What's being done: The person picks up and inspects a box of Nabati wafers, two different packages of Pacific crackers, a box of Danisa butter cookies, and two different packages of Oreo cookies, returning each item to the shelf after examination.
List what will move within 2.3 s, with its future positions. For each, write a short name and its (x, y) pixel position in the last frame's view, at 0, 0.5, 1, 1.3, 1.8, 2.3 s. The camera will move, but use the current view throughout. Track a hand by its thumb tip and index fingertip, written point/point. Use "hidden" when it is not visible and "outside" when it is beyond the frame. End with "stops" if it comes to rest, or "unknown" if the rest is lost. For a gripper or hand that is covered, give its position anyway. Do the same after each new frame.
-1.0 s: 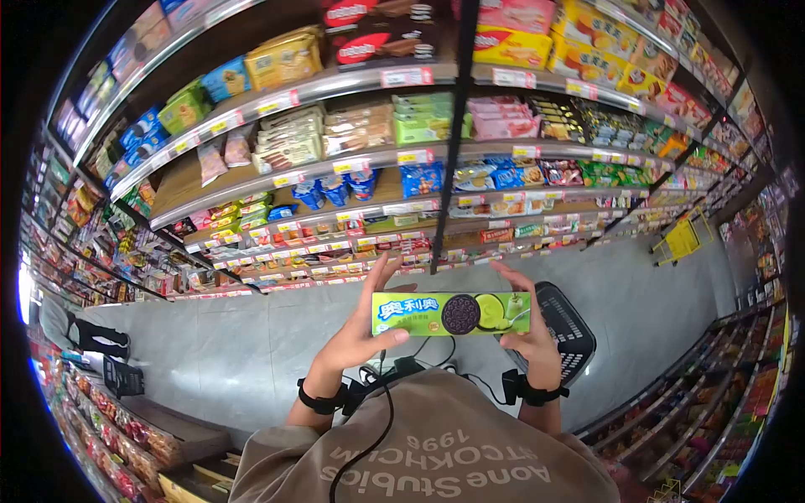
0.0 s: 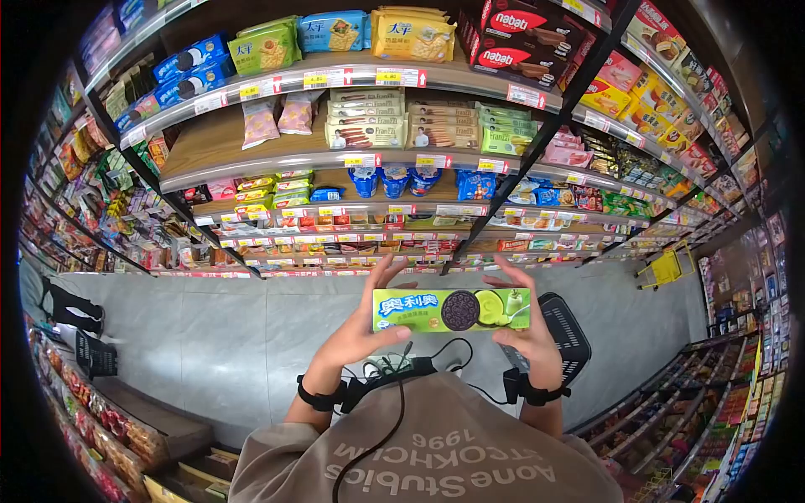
green Oreo cookie box: (450, 309) (447, 310) (489, 310) (516, 311) (544, 318) (524, 309)
left hand: (410, 334)/(391, 254) (407, 337)/(385, 259) (445, 333)/(437, 273) (475, 330)/(468, 270) (507, 332)/(505, 276) (490, 328)/(472, 277)
right hand: (491, 340)/(506, 266) (487, 337)/(498, 261) (518, 339)/(537, 274) (541, 344)/(560, 283) (561, 349)/(586, 295) (548, 337)/(563, 277)

